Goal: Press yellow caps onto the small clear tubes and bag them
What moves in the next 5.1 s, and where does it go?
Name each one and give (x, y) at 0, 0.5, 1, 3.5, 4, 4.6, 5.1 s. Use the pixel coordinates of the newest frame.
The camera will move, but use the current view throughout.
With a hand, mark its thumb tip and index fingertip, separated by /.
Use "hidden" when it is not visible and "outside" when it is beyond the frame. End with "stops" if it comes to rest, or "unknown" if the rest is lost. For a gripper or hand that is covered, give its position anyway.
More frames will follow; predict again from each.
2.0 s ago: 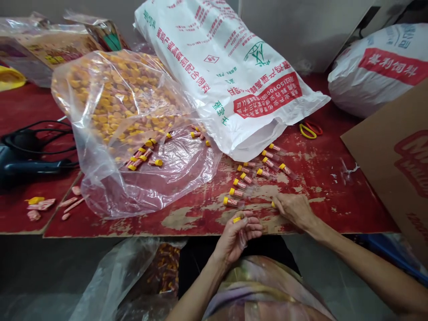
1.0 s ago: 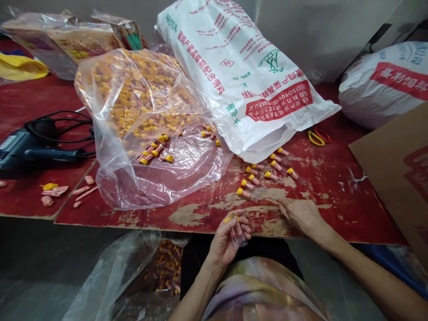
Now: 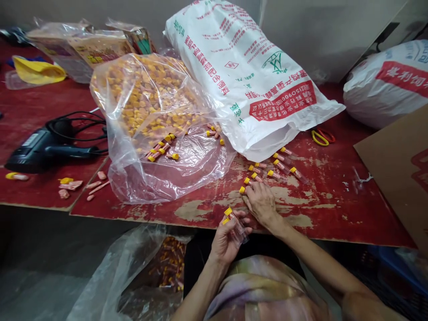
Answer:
bunch of yellow-capped tubes: (235, 226) (237, 222) (240, 224) hidden hidden (224, 220) (230, 223)
yellow-capped tube: (244, 191) (263, 200) (283, 208) hidden hidden hidden hidden
left hand: (238, 219)/(238, 214) (240, 219)/(240, 213) (239, 212)/(245, 208) (194, 229)/(197, 219) unknown
right hand: (246, 195)/(247, 193) (292, 204)/(295, 211) (280, 201)/(284, 210) unknown

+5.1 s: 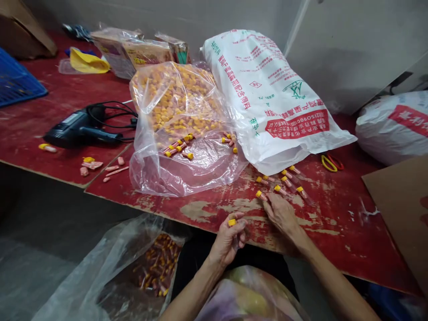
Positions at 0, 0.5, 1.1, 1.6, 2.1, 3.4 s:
bunch of yellow-capped tubes: (235, 228) (239, 224) (235, 225) (237, 224) (240, 218) (239, 222)
left hand: (246, 220)/(241, 214) (249, 216)/(247, 211) (242, 216)/(241, 209) (247, 216)/(245, 211) (247, 213)/(244, 208) (237, 212)/(240, 205)
right hand: (265, 199)/(265, 200) (263, 208)/(265, 215) (264, 185)/(265, 183) (264, 208)/(266, 212) (254, 216)/(249, 211) (249, 215)/(247, 213)

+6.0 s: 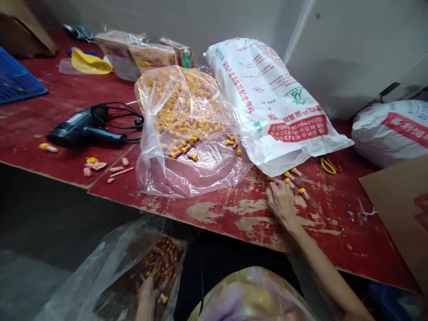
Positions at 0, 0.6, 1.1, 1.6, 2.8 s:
left hand: (161, 267)/(157, 267) (231, 217)/(228, 215) (267, 215)/(262, 216) (271, 207)/(266, 207) (272, 214)/(271, 210)
right hand: (269, 189)/(268, 186) (274, 188)/(274, 186) (281, 200)/(281, 205) unknown

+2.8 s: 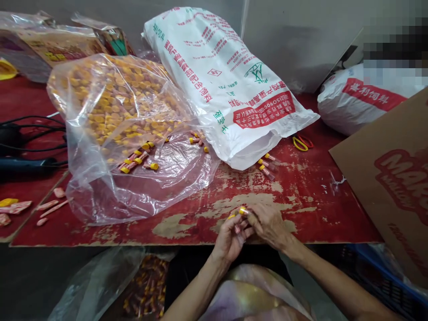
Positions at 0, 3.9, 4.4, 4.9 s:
bunch of yellow-capped tubes: (237, 220) (133, 303) hidden hidden
left hand: (243, 216)/(243, 209) (124, 301)/(132, 284) unknown

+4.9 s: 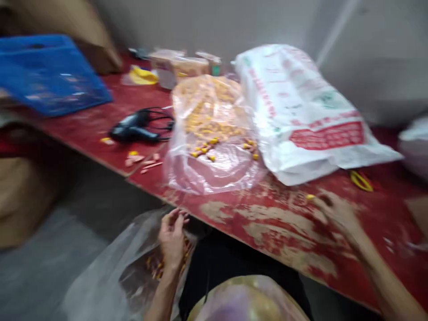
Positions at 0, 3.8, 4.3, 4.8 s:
yellow cap with pink stick: hidden hidden (214, 164) (234, 189)
left hand: (187, 213)/(183, 210) (215, 163)/(218, 162) (217, 170)/(216, 164) (238, 189)/(234, 183)

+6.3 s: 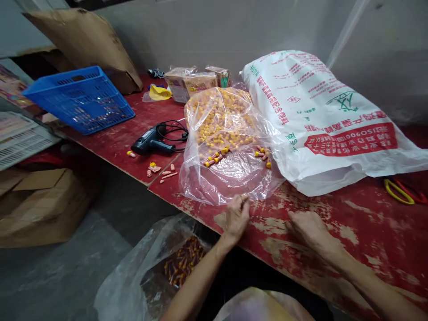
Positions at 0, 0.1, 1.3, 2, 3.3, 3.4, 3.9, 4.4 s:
yellow-capped tube: hidden hidden (242, 196) (285, 223) (287, 203) stops
yellow cap with pink stick: hidden hidden hidden hidden hidden (226, 168) (249, 196) (253, 204)
left hand: (246, 200)/(252, 198) (225, 178)/(229, 176) (244, 198)/(242, 194) (286, 224)/(286, 216) (226, 162)/(225, 160) (230, 168)/(228, 165) (248, 198)/(250, 194) (252, 205)/(248, 200)
right hand: (295, 223)/(296, 227) (290, 219)/(294, 224) (298, 167)/(300, 163) (297, 224)/(289, 222) (321, 171)/(318, 171) (309, 164)/(308, 163) (285, 146)/(282, 145) (306, 163)/(299, 167)

